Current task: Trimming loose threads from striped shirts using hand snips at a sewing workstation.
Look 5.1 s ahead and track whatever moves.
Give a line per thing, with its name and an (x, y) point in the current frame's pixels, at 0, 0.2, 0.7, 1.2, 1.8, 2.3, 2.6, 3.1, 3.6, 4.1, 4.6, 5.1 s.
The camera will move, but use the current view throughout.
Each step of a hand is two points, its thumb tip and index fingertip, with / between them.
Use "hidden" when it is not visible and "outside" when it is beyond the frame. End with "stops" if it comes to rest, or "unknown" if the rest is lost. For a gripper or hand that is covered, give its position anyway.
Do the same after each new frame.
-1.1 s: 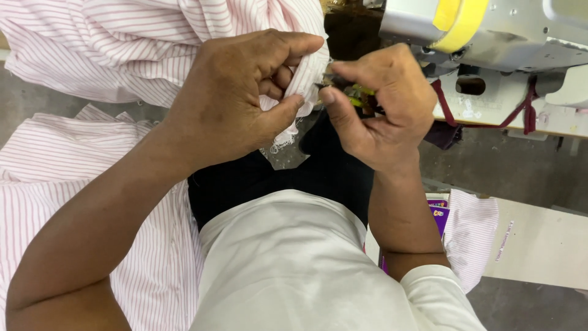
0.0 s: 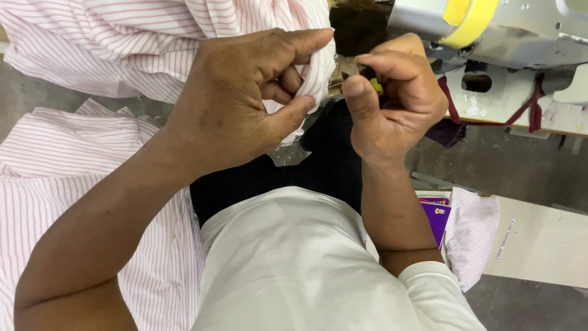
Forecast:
pink striped shirt: (188, 46) (188, 45) (183, 42) (189, 42) (166, 27) outside outside outside outside outside outside outside
yellow-green thread snips: (369, 85) (365, 96) (354, 94) (356, 93) (420, 73) (525, 27) (513, 27) (488, 27) (484, 26) (486, 25) (481, 23) (521, 29)
left hand: (315, 95)/(329, 38) (309, 92)/(320, 28) (315, 88)/(327, 18) (317, 89)/(334, 26) (358, 51)/(354, 43) outside/(397, 10) outside (429, 4)/outside (428, 5)/(412, 1) (423, 9)/(411, 9) (423, 12)/(405, 14) (423, 14)/(412, 9)
right hand: (353, 79)/(362, 66) (334, 89)/(350, 76) (323, 82)/(342, 70) (326, 82)/(340, 69) (403, 66)/(412, 50) outside/(520, 12) outside/(506, 1) outside/(476, 13) outside/(476, 17) outside/(474, 6) outside outside/(516, 8)

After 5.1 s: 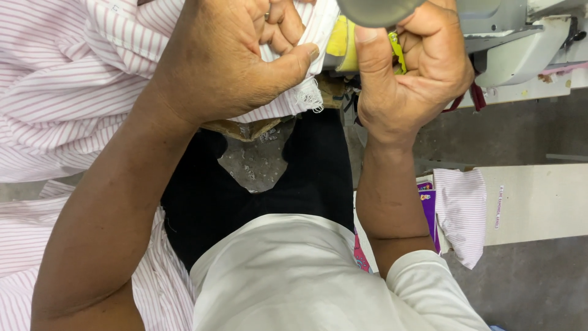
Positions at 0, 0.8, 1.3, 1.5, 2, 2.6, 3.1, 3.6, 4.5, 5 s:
pink striped shirt: (110, 74) (114, 81) (135, 98) (122, 112) (127, 122) (124, 117) (116, 100) (107, 92) (121, 79) (54, 49)
yellow-green thread snips: (396, 50) (390, 99) (531, 85) (488, 103) (391, 145) (297, 186) (303, 127) (312, 89) (329, 123) (321, 144)
long white thread: hidden (355, 71) (343, 116) hidden hidden hidden hidden hidden hidden hidden
left hand: (311, 50)/(296, 50) (289, 90)/(329, 40) (207, 152)/(252, 145) (185, 160)/(199, 166) (206, 179)/(204, 181) (218, 162)/(231, 155) (216, 135)/(210, 131) (247, 109)/(263, 108) (76, 252)/(52, 231) (26, 33)/outside
right hand: (370, 23)/(388, 30) (386, 55)/(396, 53) (547, 84)/(533, 90) unknown

